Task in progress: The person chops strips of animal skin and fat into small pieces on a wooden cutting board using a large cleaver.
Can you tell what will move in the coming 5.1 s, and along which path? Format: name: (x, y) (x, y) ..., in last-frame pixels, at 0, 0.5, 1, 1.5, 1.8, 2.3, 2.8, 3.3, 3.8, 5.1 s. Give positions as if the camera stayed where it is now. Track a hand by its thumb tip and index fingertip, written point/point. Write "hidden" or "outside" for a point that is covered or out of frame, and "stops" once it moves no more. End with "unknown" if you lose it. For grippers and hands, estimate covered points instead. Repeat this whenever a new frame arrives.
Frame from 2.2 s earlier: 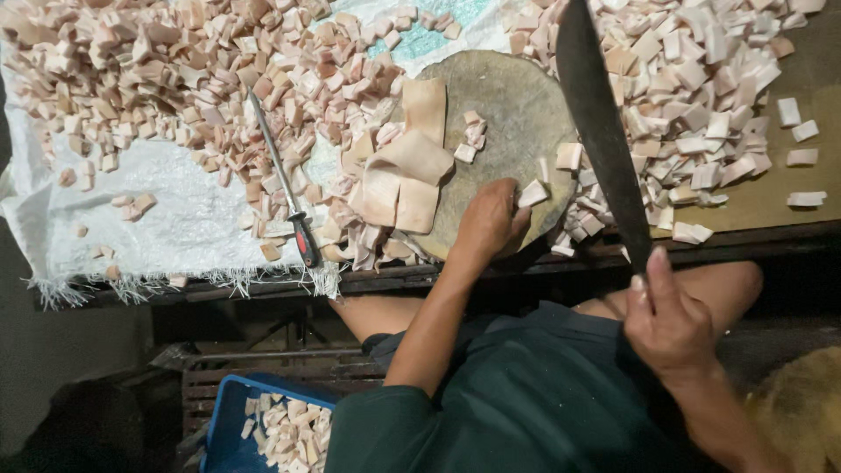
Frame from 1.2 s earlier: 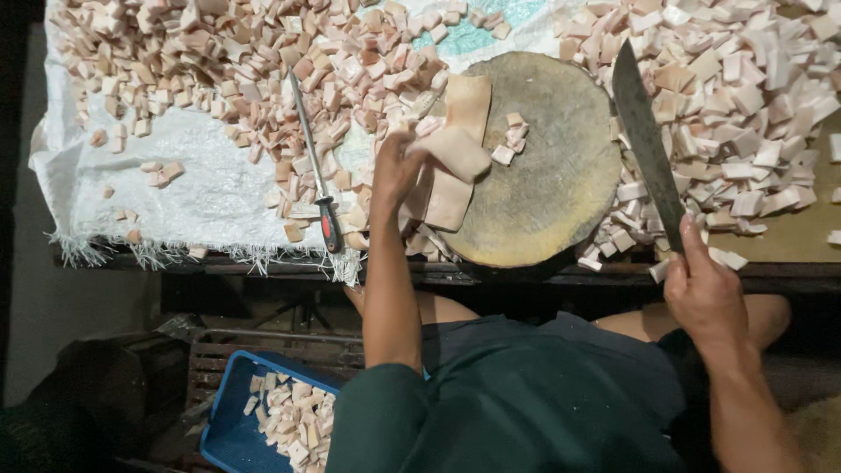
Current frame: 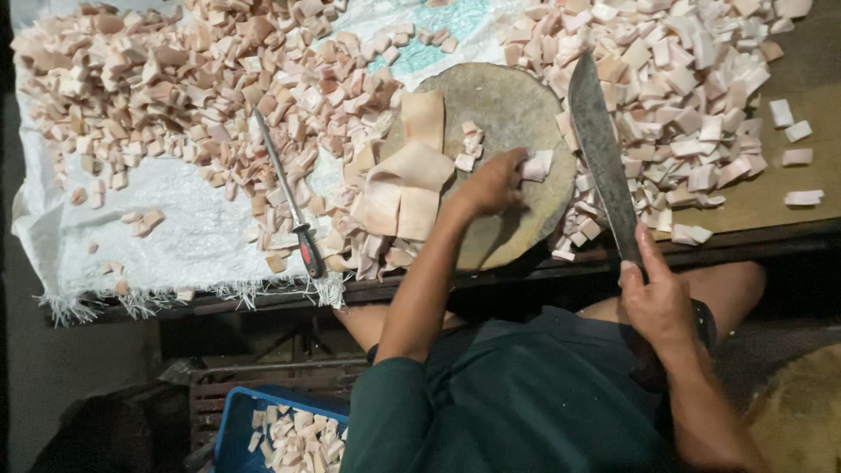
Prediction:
large cleaver: (606, 164) (615, 148) (599, 162) (611, 148) (563, 190) (590, 182) (609, 125) (678, 89) (566, 173) (538, 195)
wide pale skin strip: (411, 173) (411, 173) (411, 173) (411, 173) (411, 173) (411, 173) (411, 173) (411, 173) (410, 165) (522, 190)
small ragged fat scrap: (536, 166) (524, 171) (524, 171) (520, 174) (518, 176) (525, 158) hidden hidden hidden hidden
cluster of small fat bits: (472, 138) (472, 138) (472, 138) (472, 138) (472, 138) (472, 138) (469, 128) (555, 104) hidden hidden
left hand: (532, 187)/(529, 150) (502, 195)/(494, 186) (512, 196)/(495, 174) (514, 187)/(503, 176) (509, 193)/(497, 184) (521, 188)/(501, 154) (478, 149)/(471, 124) (562, 132)/(557, 92) (396, 164)/(397, 147) (496, 206)/(473, 194)
right hand: (627, 267)/(642, 226) (634, 289)/(640, 290) (635, 285)/(647, 244) (640, 283)/(653, 268) (609, 290)/(613, 264) (623, 297)/(636, 258) (658, 219)/(652, 180) (674, 196)/(697, 156) (580, 253)/(579, 237) (597, 286)/(597, 247)

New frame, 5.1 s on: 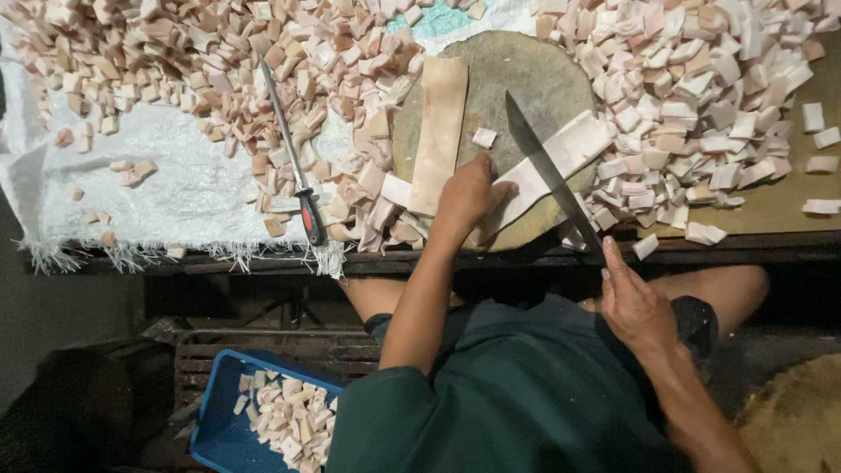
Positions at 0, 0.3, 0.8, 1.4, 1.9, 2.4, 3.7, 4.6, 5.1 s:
large cleaver: (555, 181) (621, 138) (553, 196) (658, 161) (572, 165) (743, 124) (585, 150) (615, 154) (629, 140)
wide pale skin strip: (541, 173) (543, 173) (549, 178) (583, 146) (548, 175) (545, 173) hidden hidden hidden
left hand: (511, 189)/(487, 175) (500, 204)/(487, 184) (507, 217)/(501, 201) (572, 149)/(559, 132) (543, 184)/(510, 154) (506, 181)/(478, 156) (510, 191)/(502, 182) (506, 210)/(504, 203) (518, 205)/(514, 197)
right hand: (605, 277)/(609, 238) (656, 278)/(670, 252) (619, 291)/(613, 252) (654, 278)/(678, 240) (612, 276)/(620, 237) (667, 276)/(680, 236) (642, 266)/(654, 261) (647, 277)/(661, 278) (645, 281)/(652, 276)

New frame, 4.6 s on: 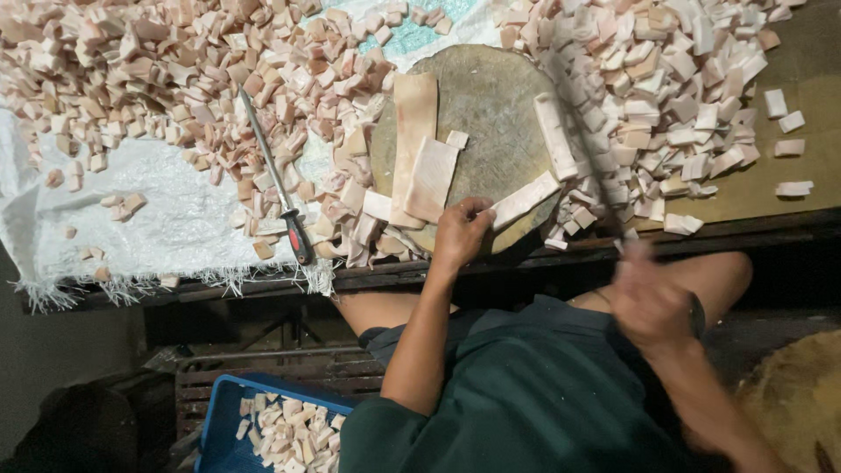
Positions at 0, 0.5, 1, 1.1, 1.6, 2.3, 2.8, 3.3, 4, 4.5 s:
large cleaver: (585, 151) (596, 137) (597, 125) (526, 186) (518, 192) (690, 141) (527, 235) (601, 141) (620, 137) (599, 139)
narrow fat strip: (556, 137) (556, 137) (556, 137) (556, 137) (556, 137) (584, 140) (463, 104) (535, 186) stops
left hand: (490, 213)/(488, 206) (500, 207)/(497, 199) (507, 205)/(500, 198) (510, 204)/(501, 199) (505, 207)/(491, 208) (558, 137)/(558, 129) (424, 130)/(424, 124) (506, 223)/(501, 194) (508, 214)/(500, 203) (524, 211)/(512, 191)
right hand: (625, 267)/(637, 267) (624, 272)/(629, 266) (619, 268)/(624, 255) (597, 276)/(595, 248) (589, 282)/(590, 258) (672, 261)/(697, 220) (601, 314)/(597, 276) (630, 247)/(642, 208) (637, 268)/(643, 241) (626, 277)/(638, 240)

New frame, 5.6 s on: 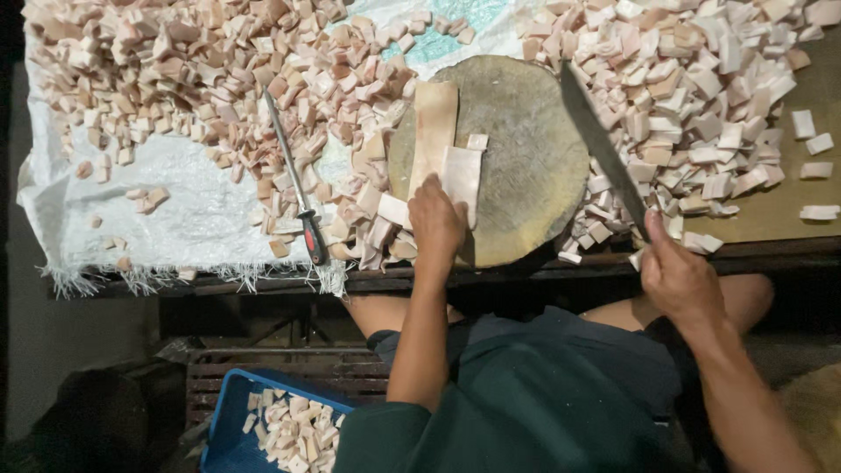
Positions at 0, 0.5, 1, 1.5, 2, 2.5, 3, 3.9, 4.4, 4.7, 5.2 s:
large cleaver: (603, 151) (607, 155) (607, 174) (548, 168) (544, 176) (569, 135) (606, 135) (548, 185) (536, 200) (571, 174) (593, 165)
short rectangular skin slab: (461, 184) (535, 187) (553, 182) (536, 184) (536, 184) hidden hidden hidden hidden hidden hidden
narrow fat strip: hidden hidden hidden hidden hidden (544, 201) (536, 206) (529, 207) (525, 211) (525, 211) (520, 217)
left hand: (461, 204)/(435, 176) (519, 193)/(529, 177) (554, 144)/(559, 127) (488, 183)/(485, 167) (481, 170)/(473, 152) (515, 180)/(508, 174) (511, 237)/(502, 214) (519, 231)/(511, 214) (523, 221)/(513, 207) (526, 231)/(509, 211) (501, 163)/(504, 142)
right hand: (646, 254)/(646, 214) (639, 262)/(650, 225) (642, 284)/(654, 247) (615, 267)/(611, 228) (614, 274)/(603, 237) (605, 224)/(611, 188) (641, 273)/(660, 243) (611, 293)/(607, 255) (606, 299)/(598, 258) (621, 302)/(634, 304) (630, 259)/(636, 220)

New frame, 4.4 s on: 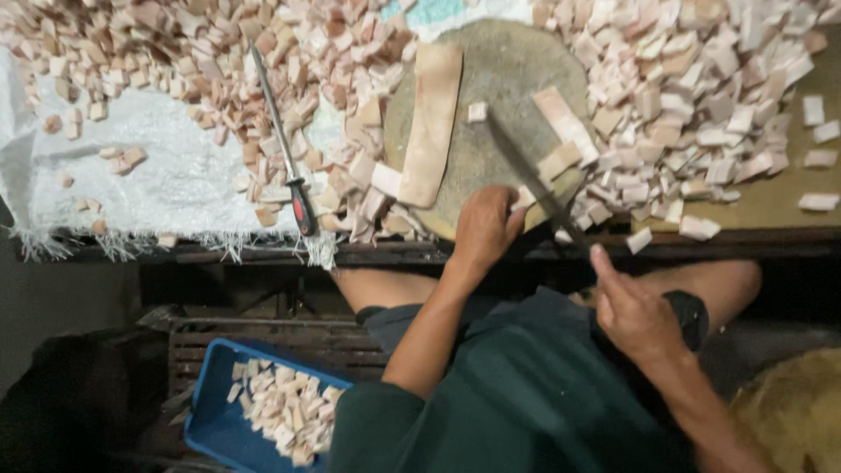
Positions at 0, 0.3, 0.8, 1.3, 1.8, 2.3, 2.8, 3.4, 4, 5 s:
large cleaver: (536, 187) (574, 160) (594, 152) (668, 125) (529, 203) (599, 130) (567, 162) (589, 138) (619, 128) (603, 108)
narrow pinkish fat strip: (565, 125) (565, 125) (565, 125) (591, 127) (485, 52) (556, 168) (550, 169) (552, 169) (547, 166) hidden
left hand: (522, 209)/(512, 193) (525, 219)/(509, 197) (501, 148)/(505, 125) (547, 135)/(548, 121) (441, 82)/(443, 80) (519, 211)/(511, 174) (510, 203)/(504, 194) (527, 201)/(518, 188) (531, 200)/(515, 190) (440, 172)/(413, 156)
right hand: (602, 288)/(597, 247) (619, 292)/(633, 293) (627, 249)/(634, 210) (667, 240)/(690, 200) (609, 295)/(599, 253) (633, 247)/(643, 209) (623, 273)/(623, 239) (633, 266)/(643, 227) (648, 280)/(652, 275) (646, 206)/(644, 170)

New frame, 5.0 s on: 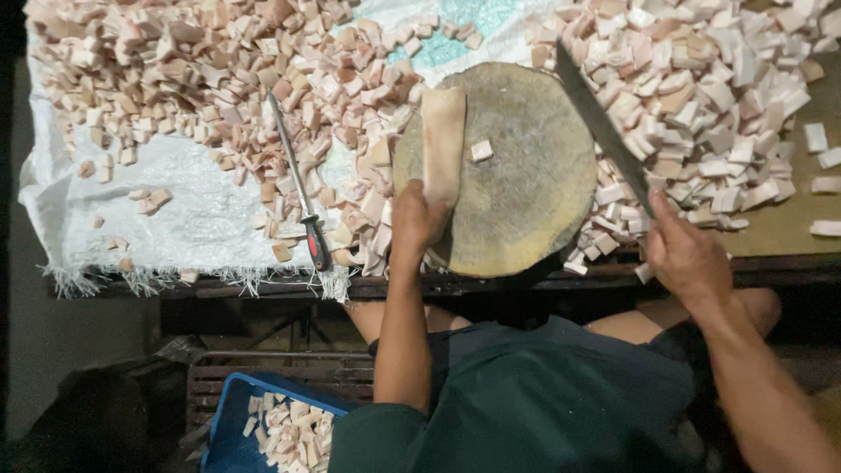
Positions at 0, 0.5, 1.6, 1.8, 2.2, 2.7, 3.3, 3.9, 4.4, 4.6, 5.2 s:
large cleaver: (605, 134) (656, 116) (679, 137) (684, 130) (647, 109) (556, 164) (759, 177) (560, 172) (496, 194) (492, 193) (503, 208)
long tan skin strip: (442, 151) (463, 71) (541, 186) (552, 173) (565, 154) (530, 166) (523, 174) (514, 198) (490, 210) (494, 217) (494, 217)
left hand: (443, 198)/(418, 183) (459, 108)/(463, 89) (585, 118)/(567, 109) (615, 142)/(615, 118) (574, 114)/(565, 84) (496, 206)/(485, 176) (482, 201)/(469, 183) (509, 192)/(508, 183) (487, 212)/(448, 194) (471, 207)/(434, 190) (483, 206)/(458, 178)
right hand: (652, 230)/(647, 194) (671, 223)/(686, 183) (656, 248)/(684, 208) (660, 242)/(691, 206) (635, 211)/(659, 174) (603, 274)/(613, 235) (644, 297)/(650, 270) (611, 270)/(613, 231) (570, 293)/(562, 253) (567, 290)/(556, 250) (582, 300)/(567, 264)

